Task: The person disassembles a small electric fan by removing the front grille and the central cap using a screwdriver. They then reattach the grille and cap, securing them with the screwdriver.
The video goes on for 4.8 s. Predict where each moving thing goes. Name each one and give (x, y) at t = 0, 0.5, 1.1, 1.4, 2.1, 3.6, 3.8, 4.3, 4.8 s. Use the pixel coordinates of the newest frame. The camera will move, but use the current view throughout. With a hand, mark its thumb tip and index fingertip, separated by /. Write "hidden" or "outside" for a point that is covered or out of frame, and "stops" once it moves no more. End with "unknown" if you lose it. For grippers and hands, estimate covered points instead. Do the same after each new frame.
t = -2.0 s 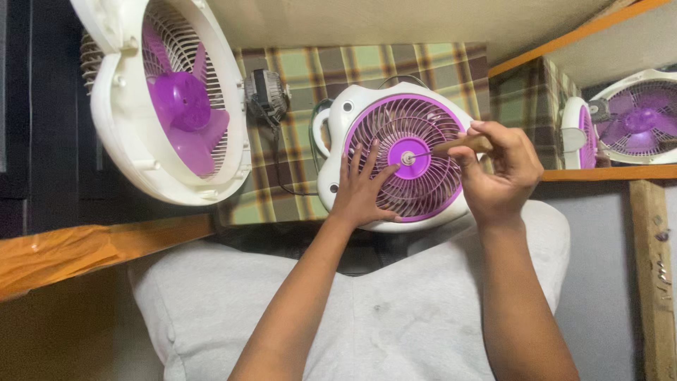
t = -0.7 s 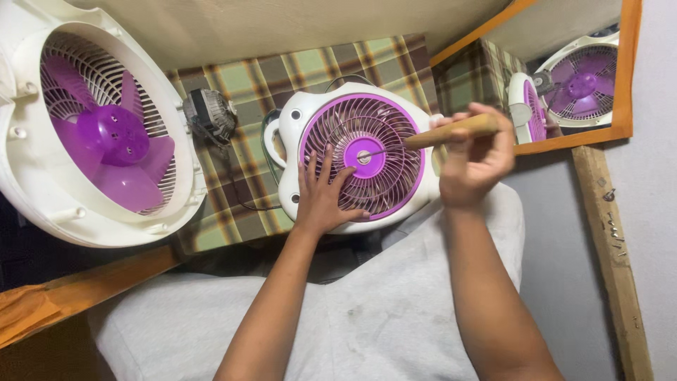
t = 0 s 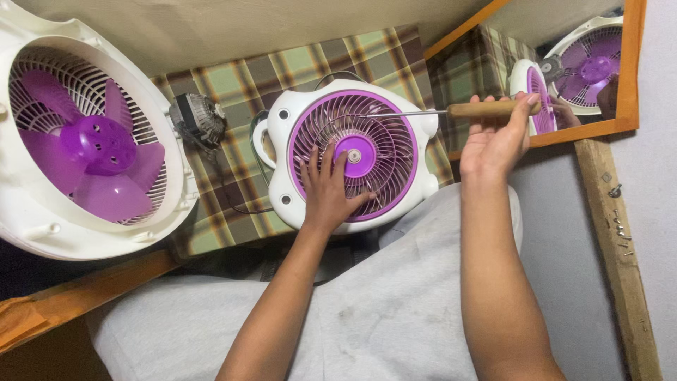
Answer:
wooden-handled screwdriver: (457, 110) (454, 112) (456, 112) (454, 111) (453, 110) (408, 123) (400, 125) (365, 134) (352, 135)
left hand: (376, 199)/(341, 150) (381, 207)/(335, 144) (358, 164)/(350, 154) stops
right hand: (536, 100)/(519, 90) (536, 99)/(517, 89) (536, 99)/(519, 90) (535, 98)/(518, 88) (534, 96)/(518, 87) (429, 114)/(441, 92) (416, 118)/(431, 97) (372, 134)/(369, 109) (357, 112)/(362, 91)

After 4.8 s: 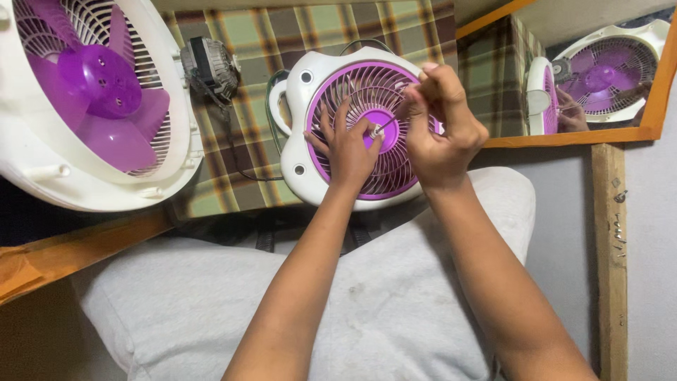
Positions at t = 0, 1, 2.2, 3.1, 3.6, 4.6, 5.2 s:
wooden-handled screwdriver: (405, 110) (426, 119) (424, 115) (416, 121) (414, 116) (424, 112) (426, 117)
right hand: (413, 86)/(429, 62) (430, 100)/(455, 100) (440, 119)/(447, 84) (419, 109)/(449, 107) (425, 119)/(444, 89) (427, 114)/(445, 72) (423, 103)/(457, 91)

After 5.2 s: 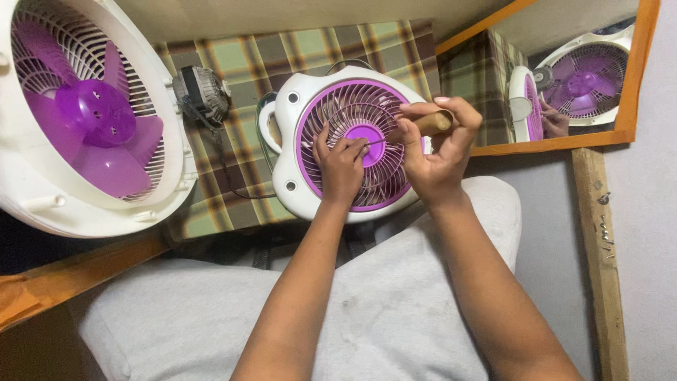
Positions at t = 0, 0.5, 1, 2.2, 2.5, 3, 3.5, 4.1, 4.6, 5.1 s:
wooden-handled screwdriver: (407, 131) (407, 131) (416, 138) (457, 125) (459, 117) (436, 117) (401, 126) (478, 117) (477, 91) (414, 108)
left hand: (366, 149)/(366, 141) (367, 150)/(365, 142) (371, 186)/(354, 153) (367, 213)/(348, 156) (365, 213)/(343, 160) (365, 206)/(345, 160) (364, 207)/(348, 161) (338, 187)/(329, 156) (333, 178)/(308, 152) (316, 180)/(271, 158)
right hand: (404, 119)/(434, 106) (405, 131)/(425, 107) (423, 137)/(444, 111) (492, 114)/(521, 95) (499, 103)/(527, 91) (448, 108)/(482, 90) (404, 132)/(419, 103) (543, 111)/(562, 106) (530, 109)/(507, 108) (428, 138)/(418, 141)

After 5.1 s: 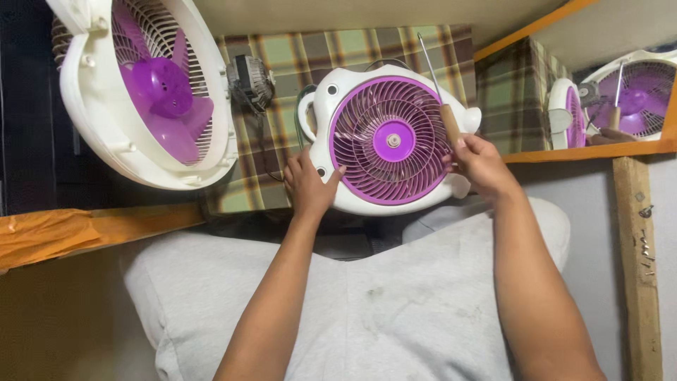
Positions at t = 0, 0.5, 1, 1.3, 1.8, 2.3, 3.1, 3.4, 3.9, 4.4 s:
wooden-handled screwdriver: (445, 111) (454, 132) (370, 189) (420, 213) (547, 162) (571, 151) (599, 153) (601, 143) (550, 161) (498, 156)
white fan front housing with purple grille: (390, 140) (393, 139) (399, 137) (417, 124) (472, 82) (496, 56) (498, 61) (463, 71) (434, 103) (395, 113)
white plug with green cord: hidden hidden hidden hidden (419, 103) (419, 103) (380, 97) (299, 120) (214, 194) (312, 206)
left hand: (344, 173)/(305, 148) (340, 167)/(300, 151) (327, 144)/(326, 144) (309, 133)/(335, 121) (360, 196)/(353, 170) (409, 141)/(409, 118) (373, 116)/(373, 105) (292, 135)/(303, 123) (207, 168)/(230, 166) (283, 173)/(305, 187)
right hand: (457, 140)/(447, 143) (418, 193)/(456, 131) (380, 230)/(398, 182) (418, 173)/(439, 176) (532, 108)/(554, 134) (555, 100)/(559, 127) (559, 101)/(567, 131) (540, 116)/(540, 135) (498, 148)/(486, 146) (459, 148)/(446, 142)

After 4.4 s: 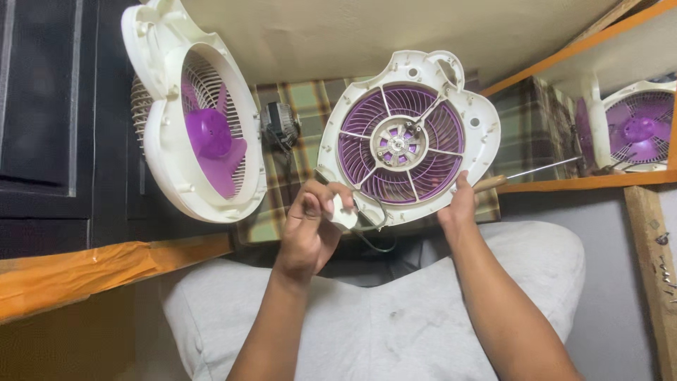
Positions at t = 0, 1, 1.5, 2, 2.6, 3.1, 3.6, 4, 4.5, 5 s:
wooden-handled screwdriver: (504, 179) (456, 137) (496, 165) (465, 188) (455, 199) (456, 199) (455, 207) (454, 216) (464, 213) (458, 211)
white plug with green cord: (343, 213) (333, 171) (343, 175) (352, 178) (356, 182) (349, 181) (353, 180) (345, 174) (354, 180) (351, 176)
left hand: (309, 194)/(328, 205) (346, 200)/(345, 178) (344, 190)/(348, 174) (349, 191)/(355, 178) (354, 197)/(360, 186) (348, 196)/(352, 184) (353, 195)/(359, 183) (344, 189)/(350, 177) (351, 195)/(358, 183) (352, 190)/(358, 178)
right hand: (465, 172)/(453, 167) (459, 174)/(469, 161) (533, 188)/(538, 174) (506, 203)/(508, 186) (474, 219)/(491, 192) (466, 214)/(494, 189) (442, 228)/(474, 197) (444, 227)/(469, 213) (458, 228)/(490, 202) (455, 220)/(477, 188)

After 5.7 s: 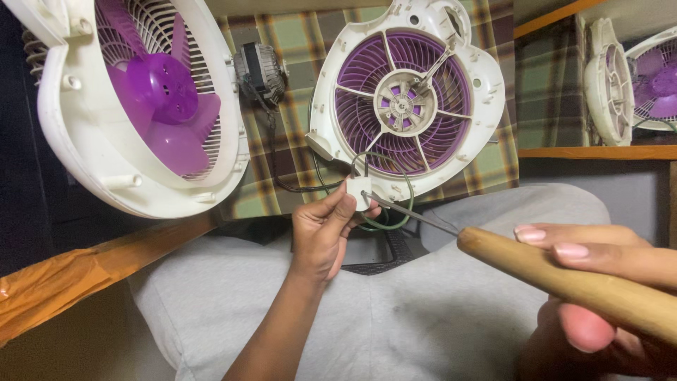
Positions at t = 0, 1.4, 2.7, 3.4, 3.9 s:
wooden-handled screwdriver: (518, 260) (522, 269) (528, 257) (538, 275) (559, 251)
white plug with green cord: (359, 193) (370, 200) (368, 203) (372, 209) (378, 211)
left hand: (349, 198)/(359, 180) (364, 204)/(373, 186) (356, 204)/(371, 190) (361, 212)/(370, 192) (364, 212)/(371, 181)
right hand: (581, 327)/(580, 274) (550, 304)/(588, 252) (566, 295)/(574, 244) (626, 335)/(622, 266) (613, 303)/(624, 257)

